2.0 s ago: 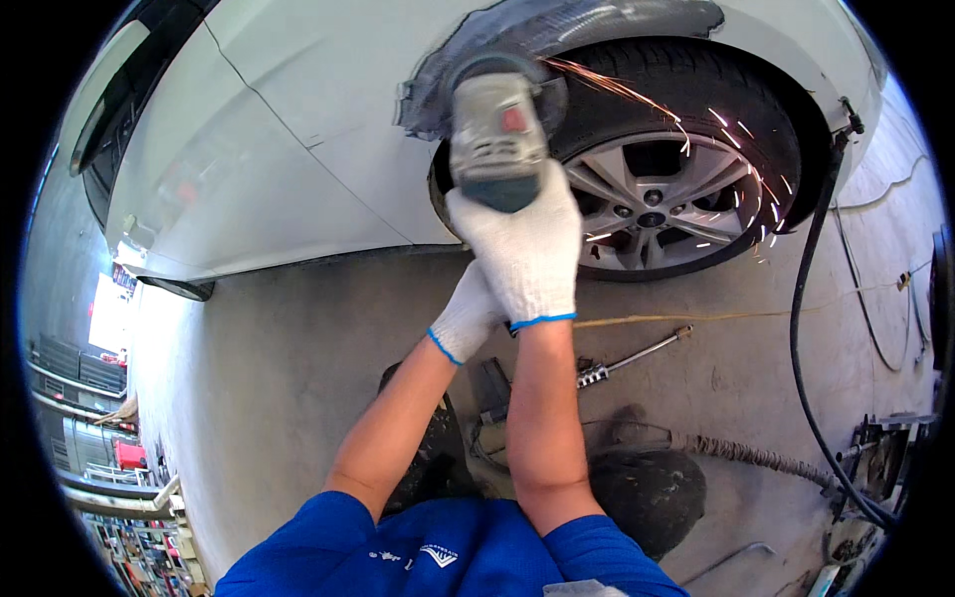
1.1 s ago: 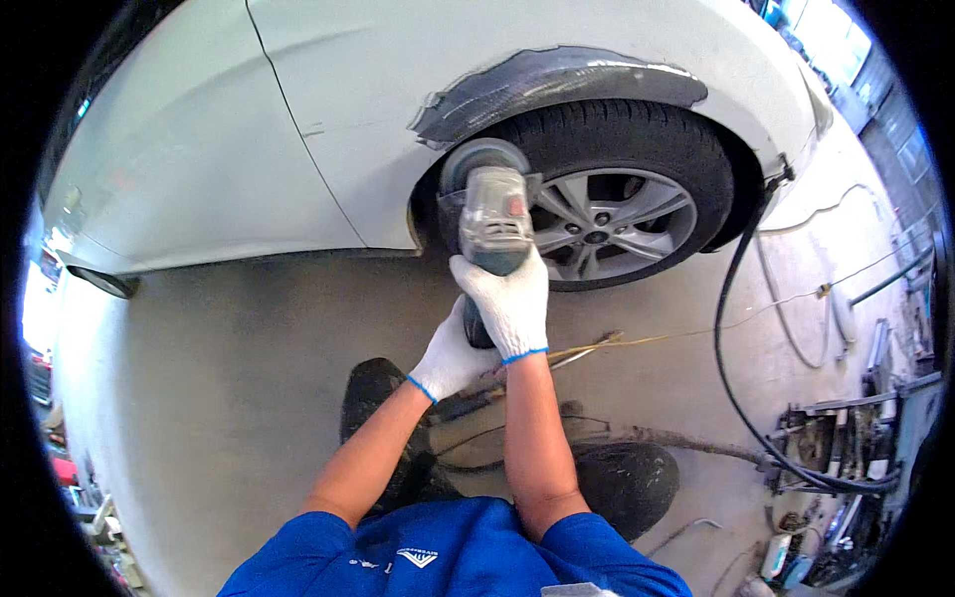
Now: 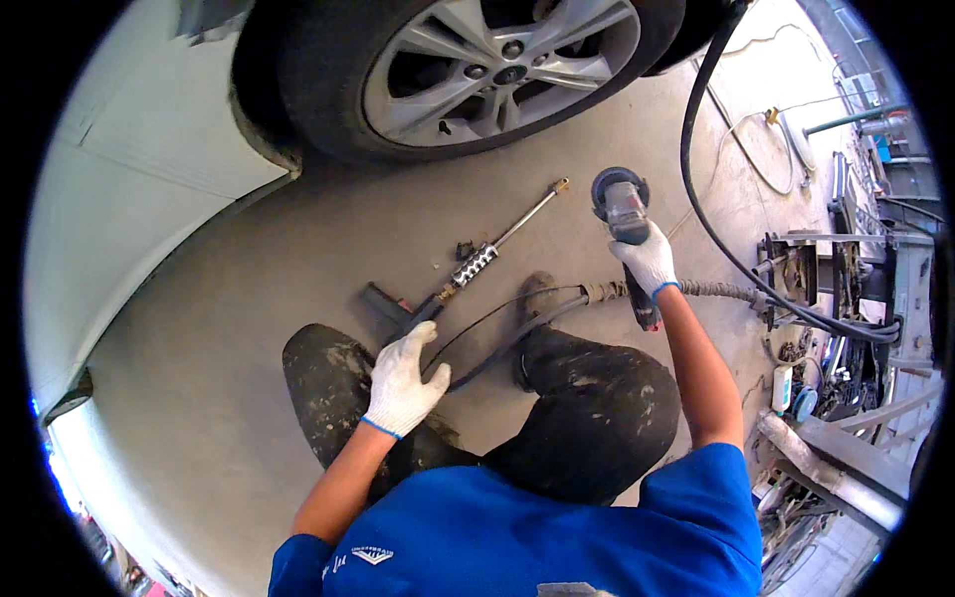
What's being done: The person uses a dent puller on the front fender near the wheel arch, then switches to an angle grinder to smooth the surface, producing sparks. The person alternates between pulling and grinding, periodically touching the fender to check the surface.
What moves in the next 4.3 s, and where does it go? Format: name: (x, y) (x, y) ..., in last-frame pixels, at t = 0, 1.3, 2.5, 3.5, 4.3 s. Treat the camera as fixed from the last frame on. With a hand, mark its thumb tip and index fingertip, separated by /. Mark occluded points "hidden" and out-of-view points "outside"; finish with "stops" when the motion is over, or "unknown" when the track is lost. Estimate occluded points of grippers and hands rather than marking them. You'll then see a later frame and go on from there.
angle grinder: (631, 236) (613, 174) stops
right hand: (615, 244)/(628, 230) (534, 317)/(534, 317) (540, 300)/(539, 304) (500, 241)/(499, 242) (500, 225)/(501, 230)

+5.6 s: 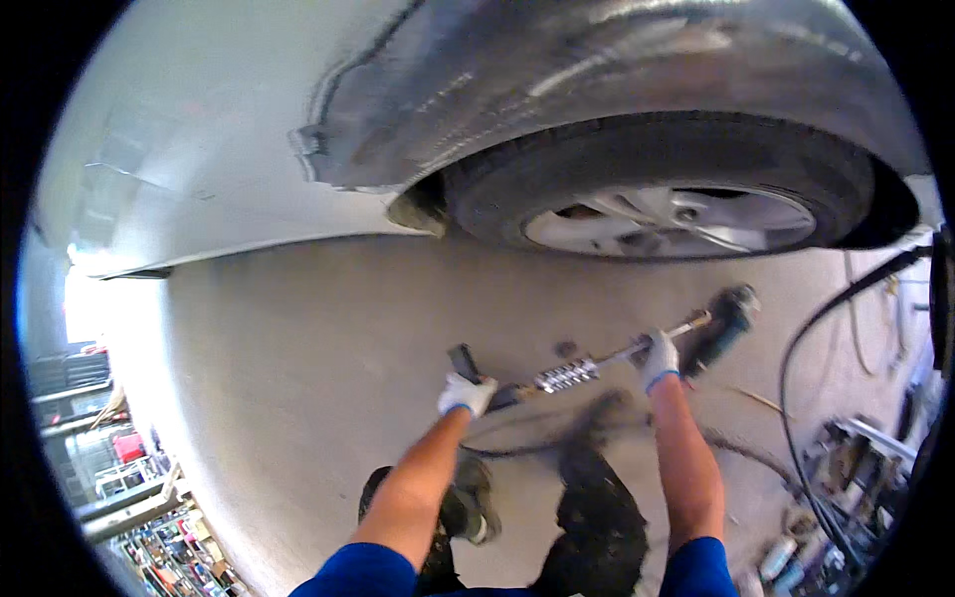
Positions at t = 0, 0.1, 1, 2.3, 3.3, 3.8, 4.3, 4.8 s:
slide hammer dent puller: (567, 376) (583, 398) (534, 538) (563, 496) (543, 534) (550, 524) (574, 480) (560, 512)
left hand: (493, 378)/(456, 381) (500, 396)/(464, 395) (482, 590)/(494, 588) (482, 588)/(494, 583) (488, 593)/(499, 589) (485, 587)/(499, 584) (484, 588)/(496, 585) (487, 584)/(504, 587)
right hand: (654, 328)/(648, 332) (680, 348)/(676, 352) (464, 90)/(486, 171) (466, 457)/(477, 450) (497, 139)/(532, 201) (495, 81)/(518, 133) (535, 391)/(530, 334) (479, 455)/(496, 434)

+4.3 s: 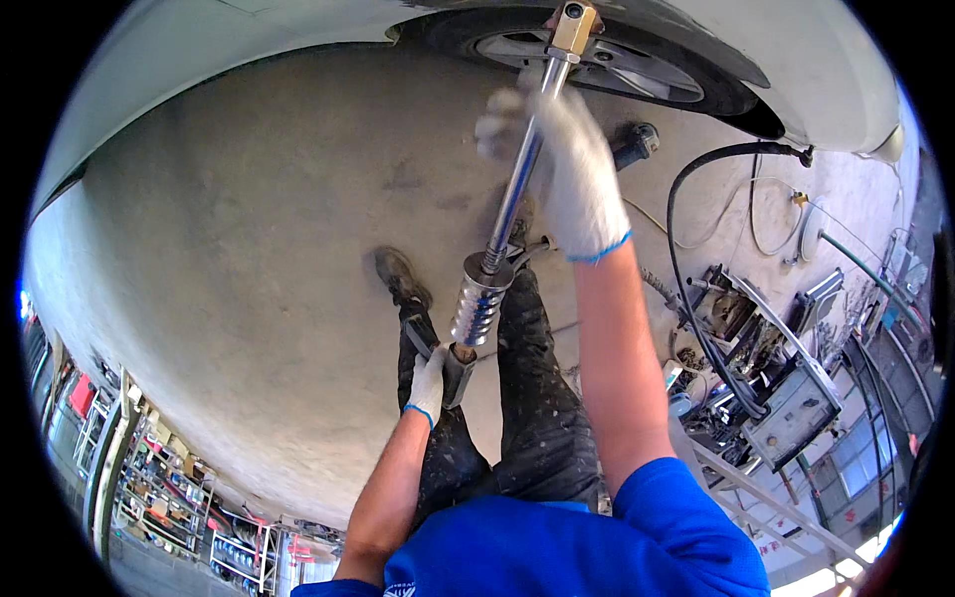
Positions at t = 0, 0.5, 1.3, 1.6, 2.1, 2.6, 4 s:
right hand: (535, 96)/(516, 90) (483, 150)/(485, 147) (543, 6)/(545, 32) (529, 12)/(536, 30) unknown

